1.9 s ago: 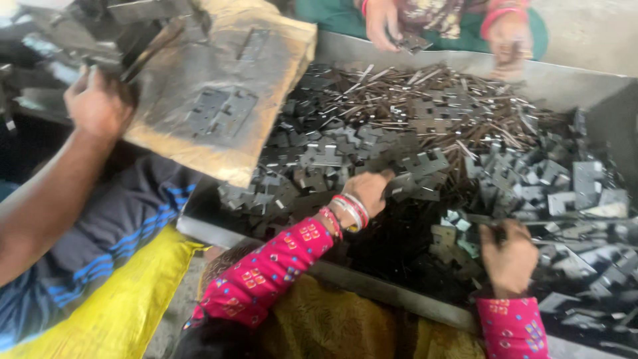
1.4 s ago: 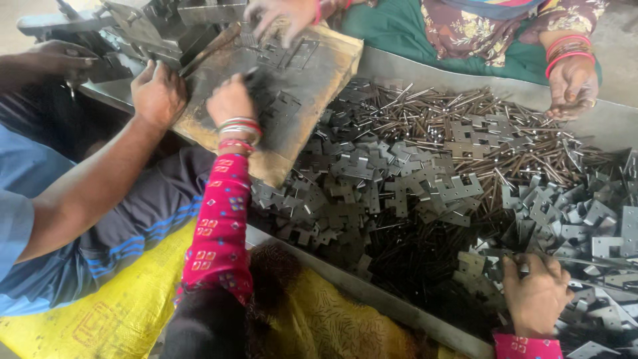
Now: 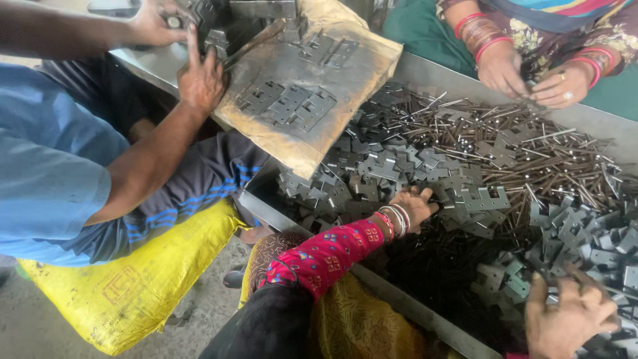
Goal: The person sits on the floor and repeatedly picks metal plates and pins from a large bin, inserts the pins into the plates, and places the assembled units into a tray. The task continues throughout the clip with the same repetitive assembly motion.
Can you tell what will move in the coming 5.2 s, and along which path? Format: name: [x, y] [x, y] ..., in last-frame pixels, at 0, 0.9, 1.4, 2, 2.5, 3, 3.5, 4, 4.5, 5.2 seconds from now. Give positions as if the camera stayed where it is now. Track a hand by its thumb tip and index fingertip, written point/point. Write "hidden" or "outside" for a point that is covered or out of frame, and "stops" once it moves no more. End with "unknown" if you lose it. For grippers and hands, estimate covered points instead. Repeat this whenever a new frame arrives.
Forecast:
notched steel hinge plate: hidden hidden [456, 189] [455, 201] [450, 196] [466, 214] [457, 214] [483, 234] [504, 245] [504, 240]
notched steel hinge plate: hidden [530, 283] [528, 282] [526, 268] [524, 257] [524, 282] [512, 269] [504, 268] [511, 258] [517, 253]
left hand: [415, 228]/[432, 207] [442, 211]/[443, 200] [438, 178]/[446, 166] [444, 194]/[449, 188] [449, 186]/[450, 184] [471, 222]/[476, 211] [465, 219]/[471, 210] [474, 243]/[484, 221] [495, 253]/[523, 239] [493, 252]/[507, 246]
right hand: [532, 281]/[549, 287] [544, 280]/[547, 287] [526, 276]/[519, 261] [440, 290]/[432, 283] [502, 253]/[497, 254] [528, 262]/[514, 258] [509, 255]/[497, 243] [543, 252]/[492, 238] [533, 261]/[509, 242] [525, 266]/[515, 249]

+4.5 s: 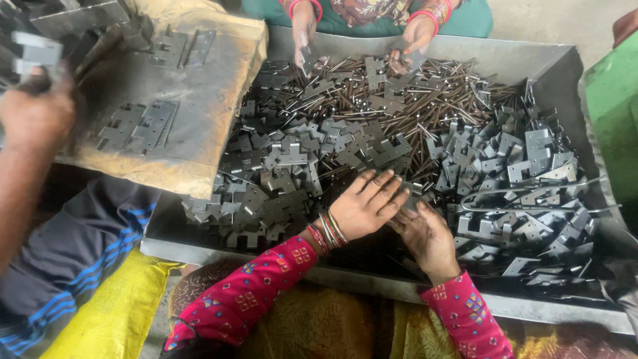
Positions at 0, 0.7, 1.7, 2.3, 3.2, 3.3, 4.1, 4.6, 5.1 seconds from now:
notched steel hinge plate: [404, 194] [403, 190] hidden [179, 119] [179, 119] [179, 119] hidden hidden hidden
notched steel hinge plate: [412, 204] [416, 197] hidden [194, 121] [194, 121] [194, 121] hidden hidden hidden
notched steel hinge plate: hidden hidden hidden hidden [433, 213] [433, 216] [428, 214] [405, 200] [421, 192]
notched steel hinge plate: hidden hidden hidden hidden hidden hidden [346, 225] [332, 183] [343, 180]
left hand: [390, 211]/[406, 190] [387, 210]/[395, 201] [268, 127]/[270, 117] [263, 135]/[255, 122] [328, 243]/[324, 234] [328, 237]/[325, 231] [343, 222]/[340, 215] [341, 160]/[344, 165] [347, 182]/[346, 161]
right hand: [424, 203]/[404, 193] [421, 209]/[411, 196] [396, 262]/[407, 245] [395, 256]/[401, 244] [448, 201]/[437, 194] [445, 200]/[435, 195] [443, 204]/[424, 199] [398, 204]/[397, 194] [389, 216]/[388, 203]

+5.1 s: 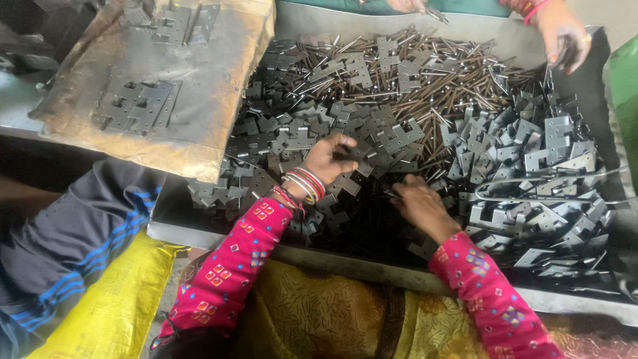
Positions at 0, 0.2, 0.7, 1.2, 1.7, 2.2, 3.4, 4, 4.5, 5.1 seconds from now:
notched steel hinge plate: [432, 179] [439, 175] [396, 196] [218, 88] [162, 111] [162, 111] hidden hidden hidden hidden
notched steel hinge plate: [351, 165] [357, 165] [389, 195] [211, 85] [149, 109] [149, 109] hidden hidden hidden hidden
notched steel hinge plate: hidden hidden hidden hidden hidden [438, 213] [417, 206] [286, 155] [166, 108] [166, 108]
notched steel hinge plate: hidden hidden hidden hidden hidden hidden [370, 164] [254, 133] [152, 106] [152, 106]
left hand: [355, 166]/[354, 144] [359, 160]/[355, 140] [396, 209]/[387, 175] [205, 96]/[202, 90] [312, 129]/[307, 119] [345, 193]/[344, 190] [375, 154]/[377, 156] [220, 102]/[214, 82] [306, 148]/[302, 144] [301, 163]/[300, 164]
right hand: [397, 202]/[396, 189] [424, 183]/[426, 175] [409, 183]/[392, 193] [427, 216]/[439, 208] [422, 220]/[437, 205] [461, 185]/[455, 190] [427, 178]/[413, 175] [406, 238]/[411, 228] [425, 216]/[427, 209] [430, 213]/[435, 197]

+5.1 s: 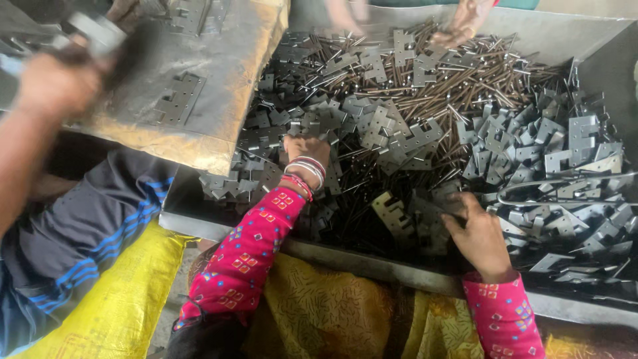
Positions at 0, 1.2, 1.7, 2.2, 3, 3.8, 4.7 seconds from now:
notched steel hinge plate: hidden [340, 122] [372, 149] [368, 140] [178, 100] hidden hidden
notched steel hinge plate: [446, 202] hidden [442, 183] [372, 143] [190, 103] hidden hidden
notched steel hinge plate: hidden hidden hidden hidden [455, 174] hidden [450, 198]
left hand: [317, 157]/[315, 158] [346, 120]/[337, 111] [388, 145]/[381, 140] [361, 157]/[361, 127] [262, 93]/[254, 82] [323, 150]/[331, 142] [354, 163]/[357, 158]
right hand: [446, 212]/[453, 196] [374, 196]/[361, 184] [450, 161]/[437, 159] [415, 227]/[426, 204] [487, 192]/[489, 178] [366, 200]/[366, 190] [440, 188]/[433, 182]

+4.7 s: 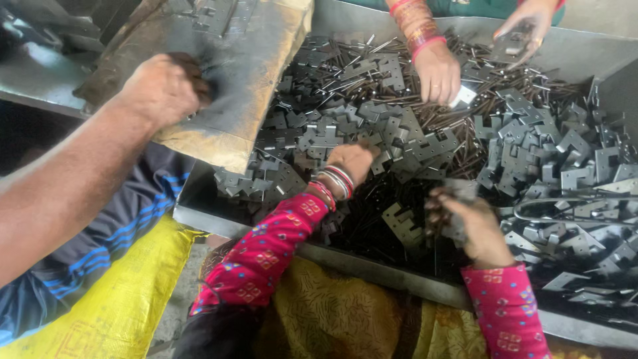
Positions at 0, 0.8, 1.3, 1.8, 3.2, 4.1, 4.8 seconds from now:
notched steel hinge plate: [458, 207] [451, 208] [436, 195] hidden hidden hidden hidden
notched steel hinge plate: [370, 146] [356, 121] [430, 196] hidden hidden hidden hidden
notched steel hinge plate: hidden hidden hidden hidden [436, 197] [465, 203] [307, 139]
notched steel hinge plate: hidden hidden hidden hidden hidden [372, 129] [266, 108]
left hand: [361, 168]/[365, 163] [369, 128]/[363, 108] [427, 216]/[422, 182] [321, 108]/[326, 87] [351, 170]/[352, 170] [369, 123]/[370, 125] [320, 110]/[315, 96]
right hand: [447, 197]/[441, 191] [437, 200]/[430, 192] [452, 190]/[429, 186] [385, 223]/[394, 198] [434, 194]/[422, 187] [470, 175]/[462, 171] [422, 201]/[434, 189]

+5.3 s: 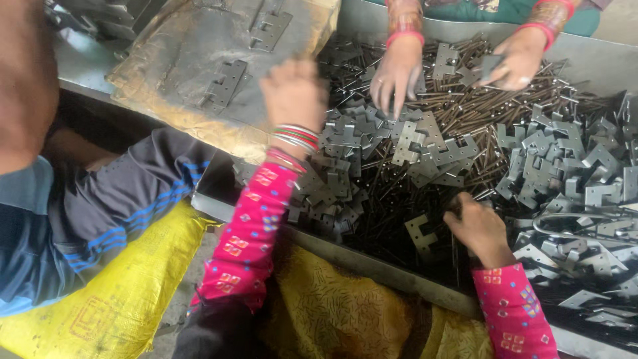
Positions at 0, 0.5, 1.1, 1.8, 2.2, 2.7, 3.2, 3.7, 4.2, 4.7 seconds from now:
notched steel hinge plate: hidden [531, 173] [497, 185] [466, 195] [476, 207] [424, 168] [229, 82] hidden hidden hidden
notched steel hinge plate: hidden hidden hidden [365, 143] [404, 140] [416, 166] [219, 79] hidden hidden hidden
brassy notched hinge plate: [422, 235] [422, 235] [422, 235] [422, 235] [422, 235] [422, 235] [427, 228] [433, 220] [439, 211] [478, 199]
notched steel hinge plate: hidden hidden hidden hidden hidden hidden hidden hidden [379, 204] [405, 152]
left hand: [314, 90]/[306, 71] [365, 184]/[363, 181] [361, 170]/[359, 171] [372, 147]/[371, 139] [378, 146]/[392, 123] [405, 178]/[413, 161] [203, 88]/[200, 66] [379, 168]/[376, 159] [373, 188]/[375, 183] [392, 137]/[392, 145]
right hand: [445, 214]/[456, 203] [534, 211]/[538, 192] [375, 211]/[388, 205] [460, 190]/[458, 186] [467, 195]/[460, 184] [435, 198]/[435, 185] [412, 226]/[419, 201] [407, 230]/[422, 206] [458, 193]/[462, 190] [476, 187]/[464, 179]

